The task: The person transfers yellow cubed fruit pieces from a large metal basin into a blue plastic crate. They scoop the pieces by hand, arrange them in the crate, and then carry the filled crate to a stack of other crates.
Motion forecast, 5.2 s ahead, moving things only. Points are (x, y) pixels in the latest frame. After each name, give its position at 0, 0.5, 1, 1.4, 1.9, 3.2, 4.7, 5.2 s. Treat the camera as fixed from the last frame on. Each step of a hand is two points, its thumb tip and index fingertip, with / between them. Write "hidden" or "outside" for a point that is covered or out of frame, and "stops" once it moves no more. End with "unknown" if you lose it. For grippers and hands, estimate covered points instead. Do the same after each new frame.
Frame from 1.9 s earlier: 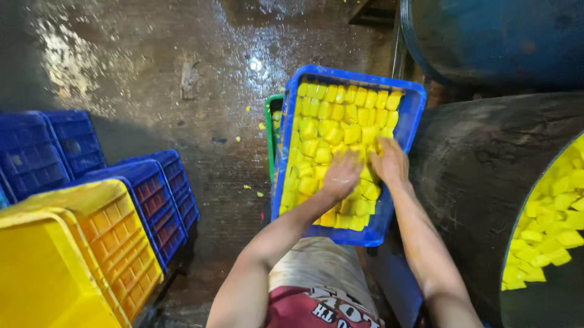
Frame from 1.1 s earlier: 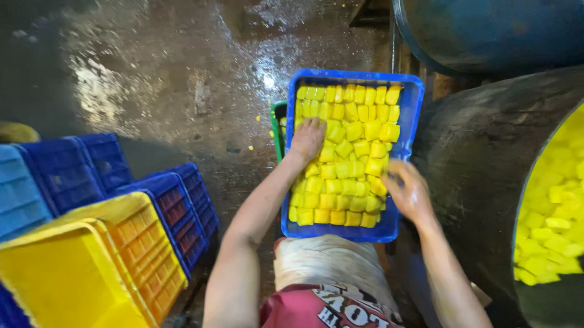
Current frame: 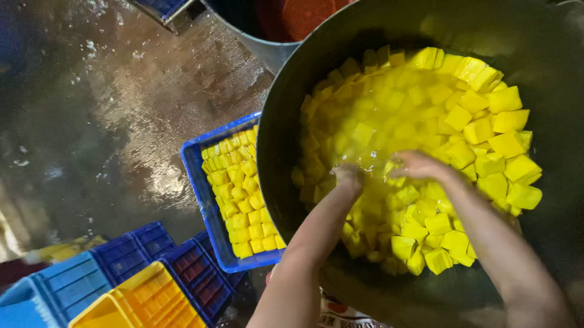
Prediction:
handful of yellow cubes: hidden hidden (391, 161) (390, 173) (390, 186) (250, 164) hidden hidden
handful of yellow cubes: hidden hidden hidden (369, 112) (187, 222) (238, 156) hidden hidden
left hand: (355, 179)/(351, 175) (334, 185)/(334, 180) (329, 153)/(331, 144) (371, 123)/(360, 96) (180, 217)/(182, 204) (237, 155)/(233, 151) (214, 170)/(209, 165) (366, 150)/(366, 146)
right hand: (392, 173)/(392, 156) (356, 147)/(364, 138) (387, 164)/(376, 152) (377, 198)/(384, 178) (383, 185)/(393, 167) (250, 173)/(252, 161) (386, 214)/(392, 206) (357, 175)/(358, 166)

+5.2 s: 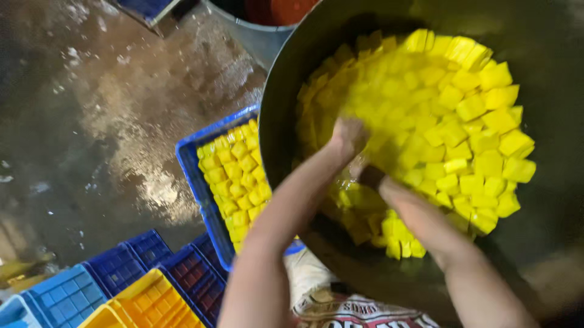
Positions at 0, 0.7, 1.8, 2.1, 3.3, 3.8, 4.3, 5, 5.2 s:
handful of yellow cubes: hidden hidden (369, 95) (224, 165) (220, 188) (219, 151) (222, 150) hidden hidden
handful of yellow cubes: hidden hidden hidden (401, 140) (241, 154) (255, 134) (252, 134) hidden hidden
left hand: (364, 137)/(364, 133) (339, 113)/(334, 113) (370, 104)/(366, 92) (206, 158)/(221, 149) (203, 180)/(215, 174) (209, 156)/(204, 145) (213, 151)/(204, 147) (261, 252)/(263, 247) (241, 271)/(242, 268)
right hand: (355, 165)/(355, 156) (387, 96)/(391, 94) (395, 155)/(383, 138) (418, 148)/(396, 127) (238, 162)/(242, 150) (255, 141)/(266, 134) (259, 145)/(260, 132) (258, 262)/(256, 260) (258, 276)/(255, 265)

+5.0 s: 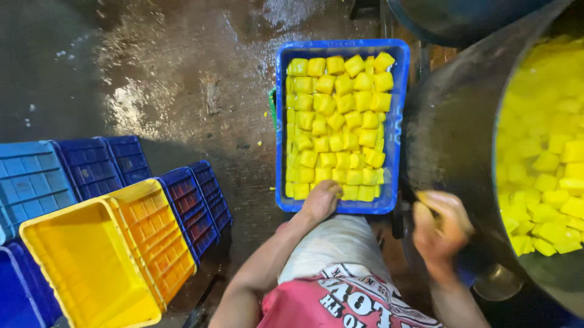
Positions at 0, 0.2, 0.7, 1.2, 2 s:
blue plastic crate of yellow cubes: (339, 128) (339, 128) (339, 128) (339, 128) (337, 144)
left hand: (337, 197)/(340, 193) (318, 209)/(317, 207) (288, 243)/(288, 236) (162, 205)/(161, 198) (267, 58)/(271, 51)
right hand: (405, 204)/(407, 202) (338, 221)/(338, 208) (286, 151)/(295, 135) (299, 144)/(317, 134) (335, 202)/(330, 200)

